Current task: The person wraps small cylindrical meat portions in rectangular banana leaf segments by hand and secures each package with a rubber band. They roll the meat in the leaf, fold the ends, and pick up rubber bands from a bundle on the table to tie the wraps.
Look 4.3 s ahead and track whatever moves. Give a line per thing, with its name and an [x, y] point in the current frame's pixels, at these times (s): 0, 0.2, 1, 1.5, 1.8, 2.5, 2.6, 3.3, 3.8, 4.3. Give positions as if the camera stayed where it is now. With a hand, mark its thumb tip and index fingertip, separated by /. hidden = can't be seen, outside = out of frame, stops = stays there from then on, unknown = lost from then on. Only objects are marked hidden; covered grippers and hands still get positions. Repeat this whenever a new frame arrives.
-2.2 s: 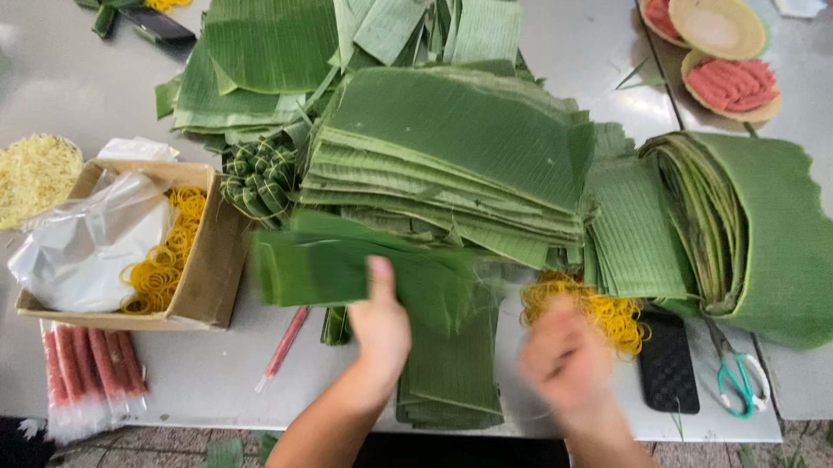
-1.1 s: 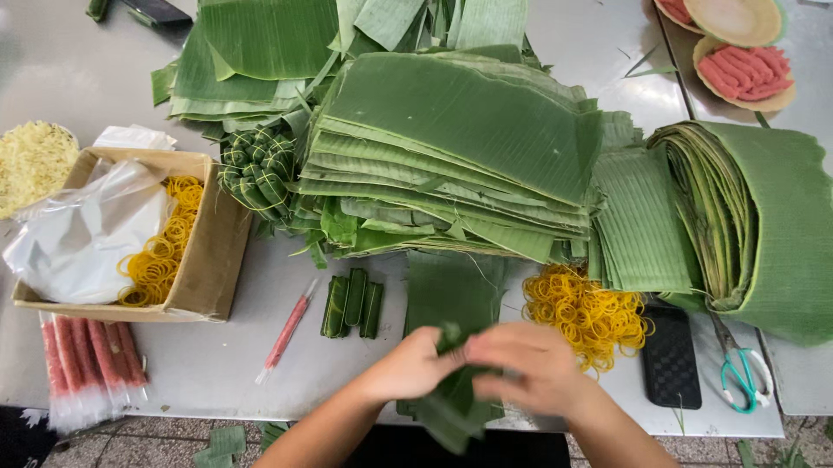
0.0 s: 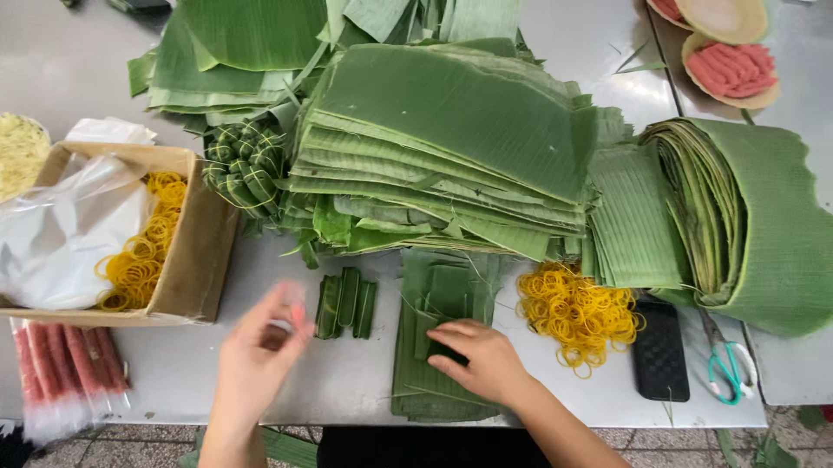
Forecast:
banana leaf wrapper: [445, 319] [446, 316] [452, 316] [458, 311] [449, 306] [449, 339] [450, 344] [455, 337] [451, 317] [446, 278]
plastic-wrapped pink meat stick: [298, 316] [409, 341] [444, 340] hidden hidden hidden hidden hidden hidden hidden
left hand: [307, 329]/[290, 288] [408, 343]/[417, 331] [439, 358]/[437, 340] [446, 330]/[445, 321] [443, 321]/[436, 305] [442, 397]/[442, 375] [440, 399]/[439, 382] [446, 341]/[439, 329] [441, 324]/[441, 310] [440, 292]/[439, 264]
right hand: [434, 360]/[434, 332] [446, 353]/[446, 341] [460, 355]/[466, 336] [464, 347]/[459, 326] [459, 319]/[458, 305] [460, 356]/[456, 334] [459, 358]/[454, 337] [456, 356]/[458, 330] [456, 331]/[457, 310] [457, 293]/[456, 270]

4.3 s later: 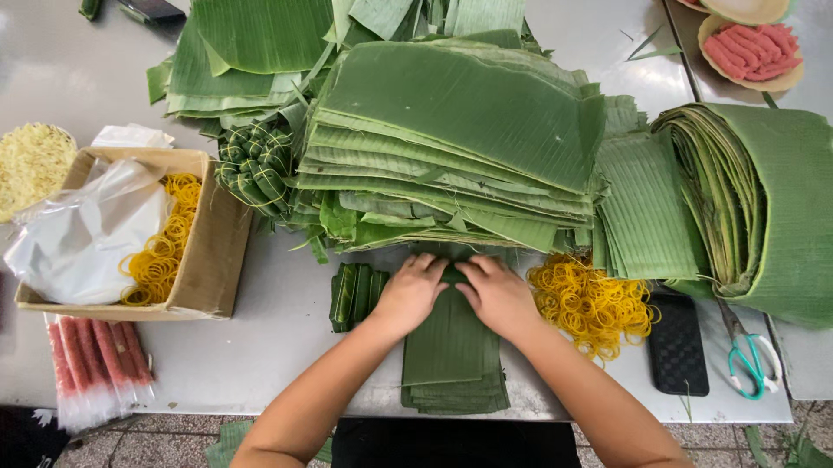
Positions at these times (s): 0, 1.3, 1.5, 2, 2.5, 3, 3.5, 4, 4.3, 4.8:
banana leaf wrapper: [452, 274] [479, 331] [470, 335] [483, 338] [496, 340] [507, 354] [456, 300] [488, 325] [471, 326] [471, 356]
yellow rubber band: hidden hidden hidden hidden hidden hidden hidden hidden [498, 323] [482, 307]
left hand: [446, 289]/[445, 261] [478, 369]/[472, 284] [472, 343]/[475, 287] [457, 328]/[498, 324] [477, 375]/[491, 301] [507, 394]/[498, 300] [481, 344]/[444, 257] [493, 374]/[479, 278] [474, 387]/[485, 287] [463, 396]/[460, 297]
right hand: [462, 289]/[461, 267] [496, 357]/[483, 300] [480, 345]/[467, 298] [475, 340]/[471, 323] [515, 307]/[498, 290] [510, 318]/[499, 305] [594, 294]/[601, 285] [585, 300]/[588, 289] [514, 302]/[507, 310] [526, 331]/[488, 307]

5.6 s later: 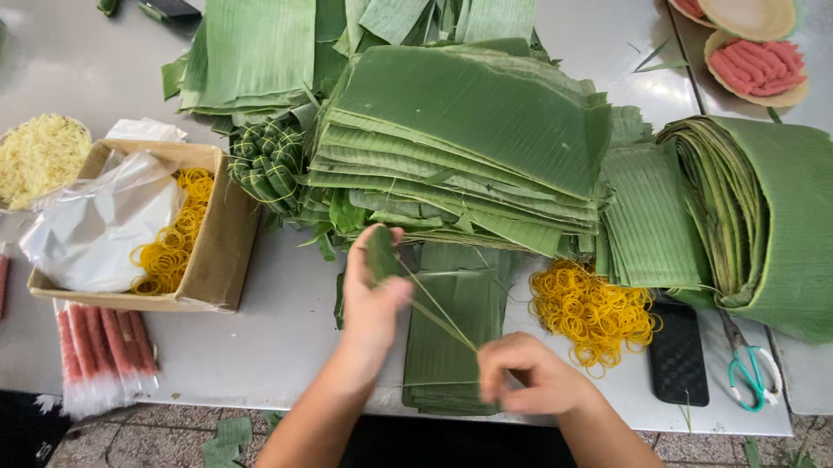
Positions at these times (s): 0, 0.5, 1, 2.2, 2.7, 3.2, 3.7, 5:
banana leaf wrapper: [381, 257] [458, 320] [447, 374] [335, 300] [328, 283] stops
large dark green banana leaf sheet: [471, 117] [471, 117] [471, 117] [464, 158] [471, 220] [535, 188] [499, 155] [499, 155]
banana leaf wrapper: hidden hidden hidden hidden hidden [226, 283] [450, 348] [438, 352]
yellow rubber band: [436, 312] [463, 321] [442, 373] hidden hidden hidden hidden hidden
left hand: [409, 289]/[386, 230] [481, 363]/[446, 272] [439, 433]/[459, 326] [350, 287]/[344, 274] [395, 266]/[410, 251] [242, 275]/[249, 275] [435, 324]/[456, 307] [457, 368]/[458, 347]
right hand: [497, 410]/[488, 396] [480, 363]/[452, 342] [478, 342]/[451, 348] [514, 200]/[503, 186] [521, 277]/[499, 277] [552, 230]/[529, 213] [454, 374]/[428, 343] [448, 316]/[424, 306]

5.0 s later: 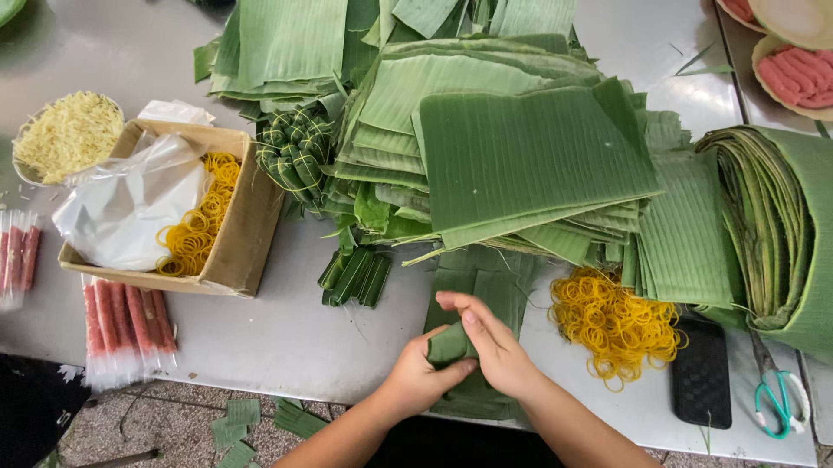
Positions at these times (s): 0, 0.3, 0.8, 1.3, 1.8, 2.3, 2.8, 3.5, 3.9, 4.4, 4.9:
banana leaf wrapper: [453, 347] [438, 314] [481, 342] [465, 323] [462, 322] [463, 324] [464, 326] [465, 323] [464, 316] [464, 325] [466, 314]
bunch of wrapped pink meat sticks: [128, 322] [128, 322] [128, 322] [128, 322] [135, 317] [295, 313] [293, 307] stops
left hand: [472, 365]/[473, 344] [446, 318]/[455, 309] [485, 358]/[488, 352] [166, 315]/[61, 311] [169, 334]/[98, 329] [313, 343]/[259, 299] [285, 285]/[265, 286] [434, 330]/[436, 328] [449, 326]/[437, 328] [455, 347]/[457, 327] [461, 330]/[459, 314]
right hand: [466, 313]/[441, 300] [463, 319]/[458, 287] [479, 342]/[468, 329] [460, 364]/[442, 337] [459, 358]/[443, 333] [462, 359]/[445, 334] [452, 371]/[450, 336] [487, 342]/[486, 349] [472, 329]/[490, 334] [472, 353]/[469, 336] [473, 333]/[474, 315]

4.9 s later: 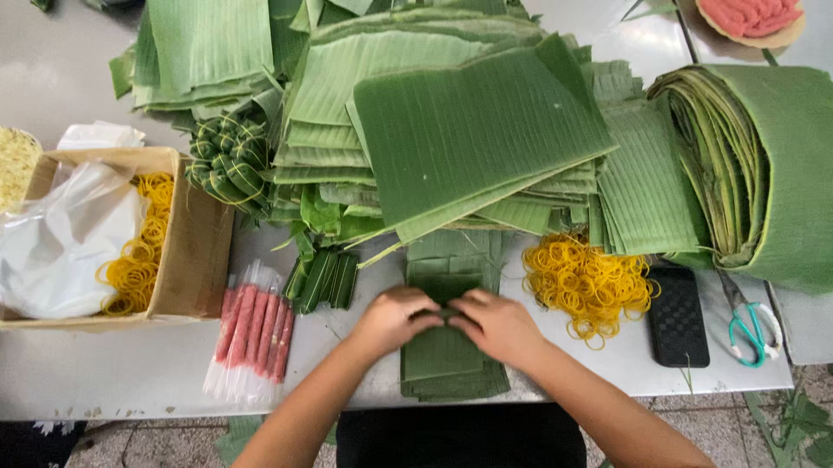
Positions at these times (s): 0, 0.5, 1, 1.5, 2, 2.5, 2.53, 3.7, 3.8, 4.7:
banana leaf wrapper: [445, 307] [451, 312] [445, 320] [447, 327] [445, 308] [440, 273] [440, 272] [458, 308] [458, 305] [487, 354]
left hand: [442, 324]/[438, 308] [440, 380]/[440, 357] [439, 326]/[439, 312] [443, 338]/[440, 320] [439, 324]/[437, 306] [438, 288]/[436, 265] [439, 286]/[435, 262] [464, 358]/[455, 277] [465, 347]/[459, 281] [476, 388]/[478, 311]
right hand: [455, 326]/[454, 307] [458, 324]/[451, 301] [458, 330]/[459, 315] [454, 341]/[456, 319] [450, 323]/[451, 303] [449, 289]/[449, 266] [450, 288]/[449, 265] [464, 349]/[455, 300] [469, 338]/[458, 300] [491, 316]/[476, 310]

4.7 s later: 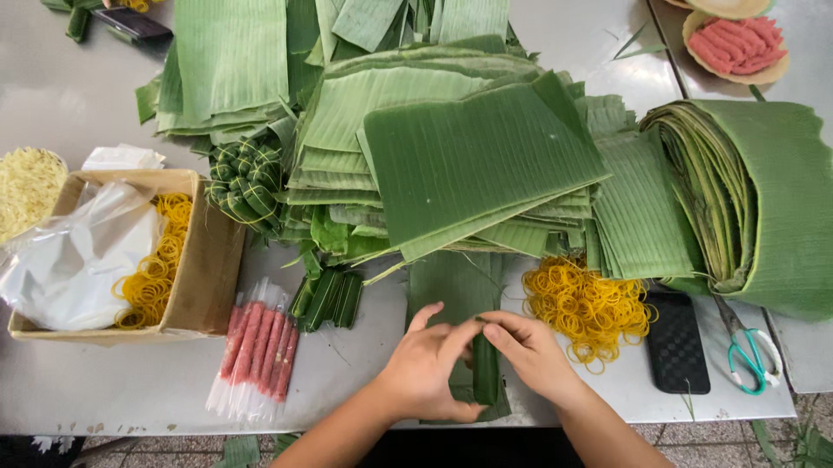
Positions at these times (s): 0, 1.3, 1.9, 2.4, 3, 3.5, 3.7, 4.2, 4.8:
large dark green banana leaf sheet: [482, 160] [482, 160] [482, 160] [482, 160] [482, 160] [482, 160] [482, 160] [434, 227] [427, 232]
banana leaf wrapper: [484, 364] [480, 353] [440, 317] [416, 314] [457, 336] [404, 354] [355, 297] [335, 300] hidden
yellow rubber band: hidden hidden [452, 354] [455, 347] [459, 335] hidden hidden hidden hidden
left hand: [473, 398]/[475, 321] [478, 400]/[474, 317] [452, 360]/[436, 288] [434, 345]/[395, 281] [472, 383]/[450, 299] [403, 394]/[400, 313] [364, 342]/[373, 306] [393, 291]/[403, 273] [434, 331]/[439, 312]
right hand: [487, 327]/[473, 321] [538, 329]/[534, 319] [468, 388]/[472, 386] [500, 394]/[485, 383] [465, 371]/[452, 336] [447, 313]/[450, 309] [435, 257]/[435, 223] [456, 359]/[451, 333] [471, 266]/[460, 249]

